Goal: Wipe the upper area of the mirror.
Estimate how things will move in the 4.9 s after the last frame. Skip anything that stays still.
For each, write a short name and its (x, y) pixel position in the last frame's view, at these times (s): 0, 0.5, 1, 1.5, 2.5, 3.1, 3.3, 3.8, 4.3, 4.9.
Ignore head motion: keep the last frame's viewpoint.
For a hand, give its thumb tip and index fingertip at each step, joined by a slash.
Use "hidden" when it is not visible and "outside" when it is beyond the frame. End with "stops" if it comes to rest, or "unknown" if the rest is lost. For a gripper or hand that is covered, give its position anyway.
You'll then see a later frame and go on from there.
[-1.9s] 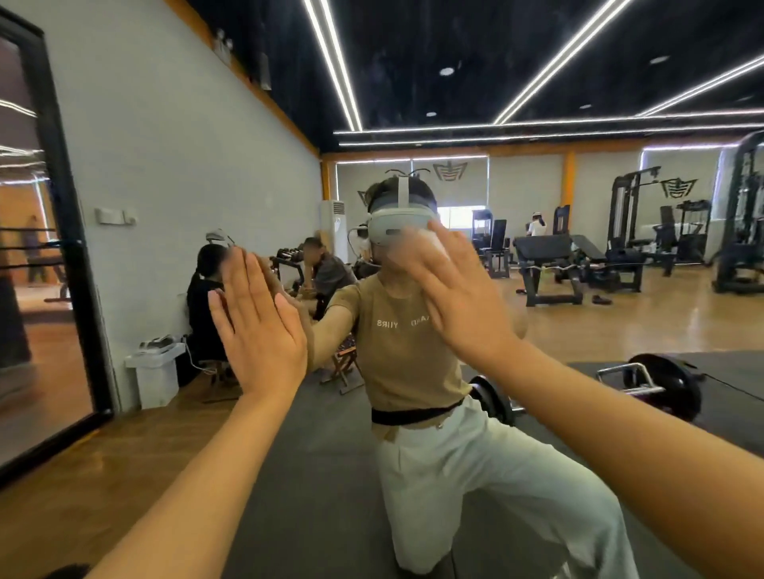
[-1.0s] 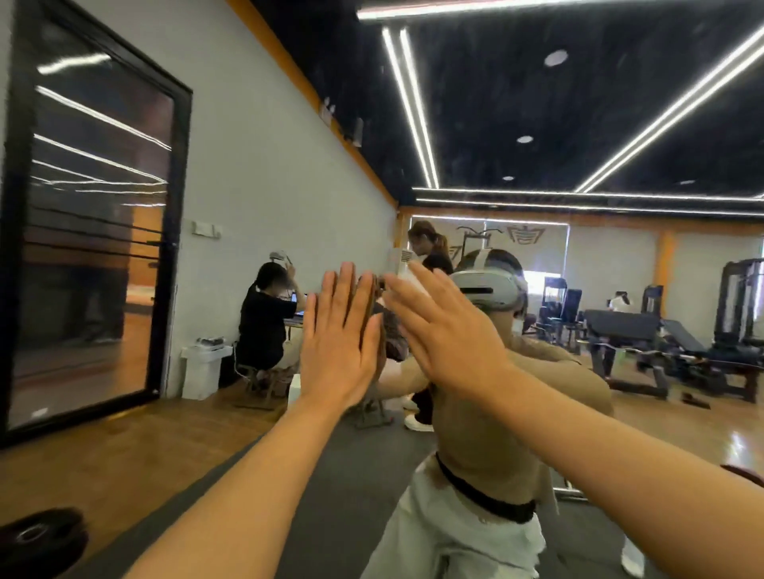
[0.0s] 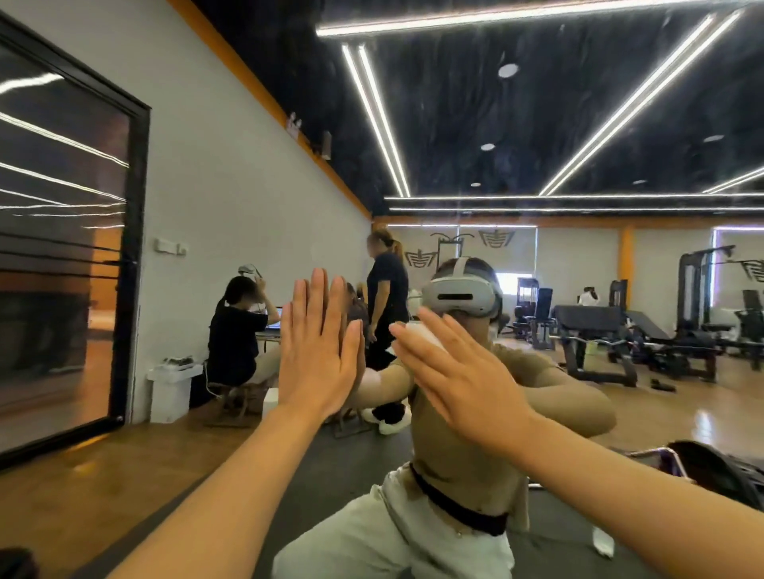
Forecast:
white cleaning wipe: (420, 335) (483, 172) (426, 429) (431, 282) (375, 280) (313, 491) (314, 416) (283, 406) (262, 370) (210, 470)
left hand: (352, 319)/(330, 271) (352, 326)/(329, 275) (335, 424)/(322, 365) (303, 457)/(293, 401) (283, 472)/(287, 411) (189, 437)/(169, 381) (179, 448)/(173, 389) (186, 450)/(177, 391) (188, 451)/(177, 391) (170, 450)/(174, 397)
right hand: (421, 374)/(395, 340) (478, 205)/(490, 144) (417, 464)/(416, 414) (430, 317)/(420, 268) (381, 303)/(376, 260) (321, 519)/(297, 477) (327, 433)/(305, 398) (294, 431)/(274, 390) (271, 392)/(254, 350) (215, 496)/(189, 457)

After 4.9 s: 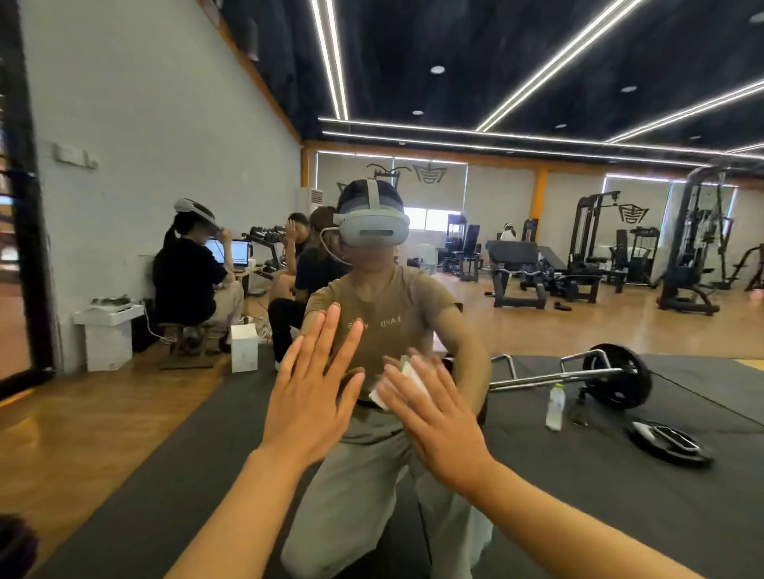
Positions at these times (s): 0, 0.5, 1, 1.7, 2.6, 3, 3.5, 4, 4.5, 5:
white cleaning wipe: (399, 386) (412, 181) (357, 422) (352, 217) (329, 211) (298, 437) (431, 287) (414, 459) (480, 354) (511, 467)
left hand: (358, 370)/(350, 317) (338, 372)/(333, 321) (290, 349)/(268, 298) (279, 353)/(257, 306) (259, 375)/(232, 330) (247, 385)/(229, 337) (290, 424)/(273, 369) (347, 444)/(338, 396) (348, 446)/(333, 399) (427, 474)/(401, 428)
right hand: (402, 409)/(381, 375) (423, 204)/(411, 161) (366, 451)/(332, 429) (337, 249)/(335, 199) (319, 243)/(314, 196) (314, 469)/(272, 437) (444, 316)/(426, 276) (437, 484)/(396, 453) (488, 377)/(473, 343) (508, 494)/(508, 451)

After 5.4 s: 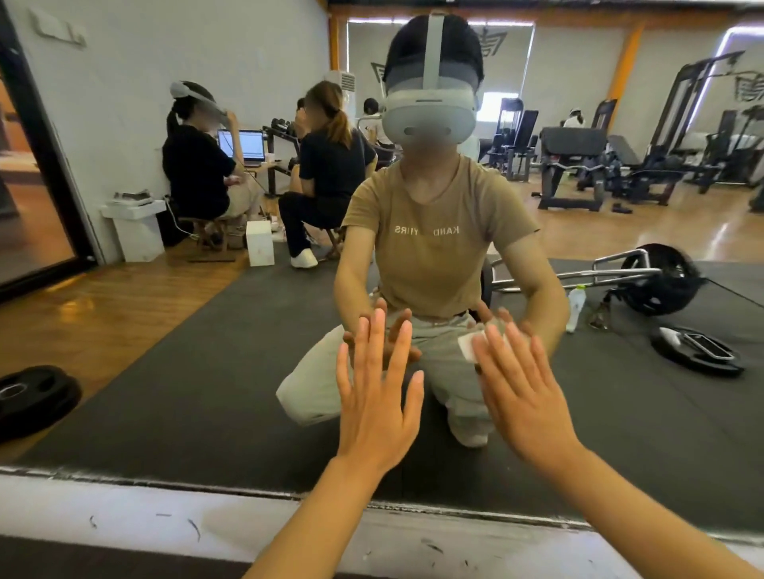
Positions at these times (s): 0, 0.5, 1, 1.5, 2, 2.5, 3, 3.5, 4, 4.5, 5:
white cleaning wipe: (480, 346) (560, 281) (572, 271) (599, 297) (653, 134) (576, 360) (593, 289) (521, 465) (519, 389) (415, 446) (447, 379)
left hand: (415, 369)/(398, 317) (437, 356)/(419, 309) (437, 355)/(420, 308) (463, 347)/(420, 307) (465, 351)/(424, 306) (462, 355)/(421, 310) (459, 357)/(421, 311) (438, 458)/(421, 406) (380, 470)/(353, 424) stops
right hand: (485, 375)/(480, 331) (535, 300)/(563, 257) (553, 282)/(586, 229) (586, 315)/(608, 269) (662, 133)/(719, 58) (535, 370)/(591, 319) (572, 281)/(636, 238) (507, 472)/(531, 440) (510, 396)/(522, 365) (420, 472)/(408, 446) (445, 392)/(451, 361)

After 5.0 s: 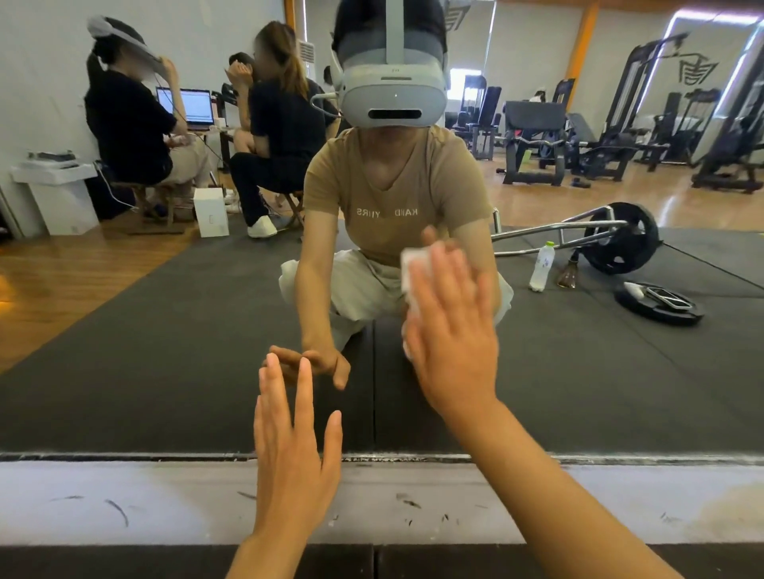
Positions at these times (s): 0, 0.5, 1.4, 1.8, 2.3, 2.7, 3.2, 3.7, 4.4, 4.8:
white cleaning wipe: (420, 281) (403, 302) (423, 223) (278, 417) (268, 220) (241, 409) (159, 267) (150, 405) (60, 212) (107, 387)
left hand: (338, 414)/(301, 358) (334, 418)/(301, 360) (247, 422)/(207, 372) (218, 431)/(179, 381) (208, 420)/(156, 374) (175, 424)/(119, 383) (171, 429)/(114, 388) (123, 439)/(66, 408) (110, 444)/(53, 415) (134, 449)/(52, 417)
right hand: (418, 301)/(425, 252) (379, 323)/(402, 272) (403, 239)/(431, 187) (308, 446)/(251, 419) (286, 253)/(261, 198) (279, 446)/(220, 415) (213, 290)/(129, 256) (183, 443)/(125, 415) (68, 254)/(29, 190) (134, 428)/(73, 394)

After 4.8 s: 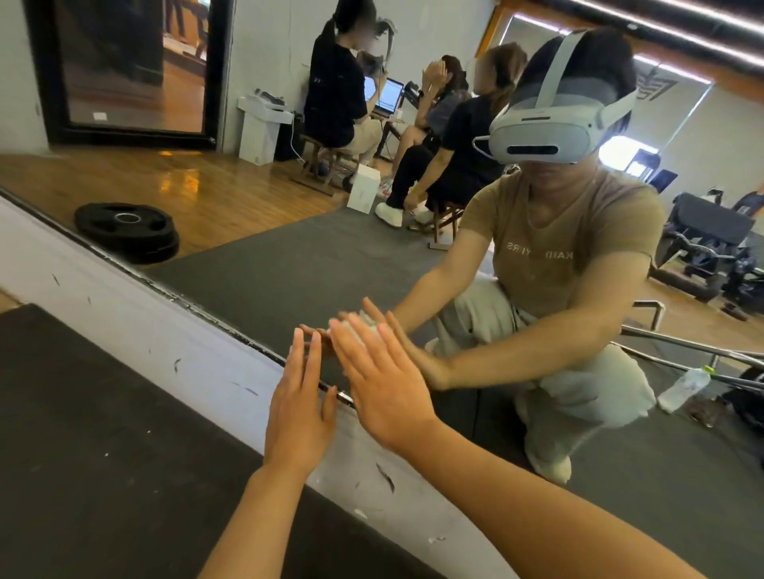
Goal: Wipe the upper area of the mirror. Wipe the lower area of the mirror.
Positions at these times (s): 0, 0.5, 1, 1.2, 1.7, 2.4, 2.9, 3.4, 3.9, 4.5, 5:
white cleaning wipe: (356, 327) (408, 306) (471, 303) (533, 313) hidden hidden hidden hidden hidden hidden hidden
left hand: (338, 386)/(310, 330) (344, 374)/(317, 322) (376, 337)/(358, 267) (411, 287)/(389, 212) unknown
right hand: (355, 371)/(337, 321) (427, 345)/(391, 299) (451, 334)/(441, 319) (501, 292)/(488, 294) unknown

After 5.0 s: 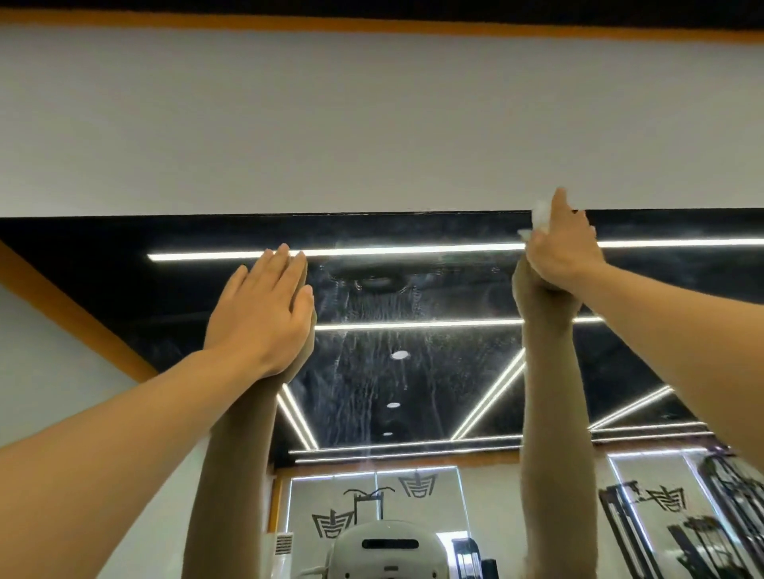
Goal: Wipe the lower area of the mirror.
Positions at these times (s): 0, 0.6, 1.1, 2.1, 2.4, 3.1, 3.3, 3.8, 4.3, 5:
white cleaning wipe: (541, 221) (442, 232) (531, 223) (584, 247) (493, 252) (575, 270) (574, 272) (277, 294) (273, 374) (311, 267)
left hand: (302, 282)/(295, 243) (377, 296)/(347, 253) (383, 301)/(347, 256) (382, 301)/(348, 260) (366, 296)/(336, 259) (282, 351)/(272, 298) (284, 353)/(272, 301) (267, 347)/(261, 293) (243, 346)/(235, 298) (232, 362)/(235, 301)
right hand: (530, 231)/(552, 202) (453, 231)/(443, 221) (529, 242)/(529, 241) (591, 239)/(584, 229) (491, 265)/(486, 270) (583, 272)/(577, 257) (579, 278)/(575, 270) (285, 300)/(274, 274) (288, 399)/(253, 376) (316, 276)/(316, 244)

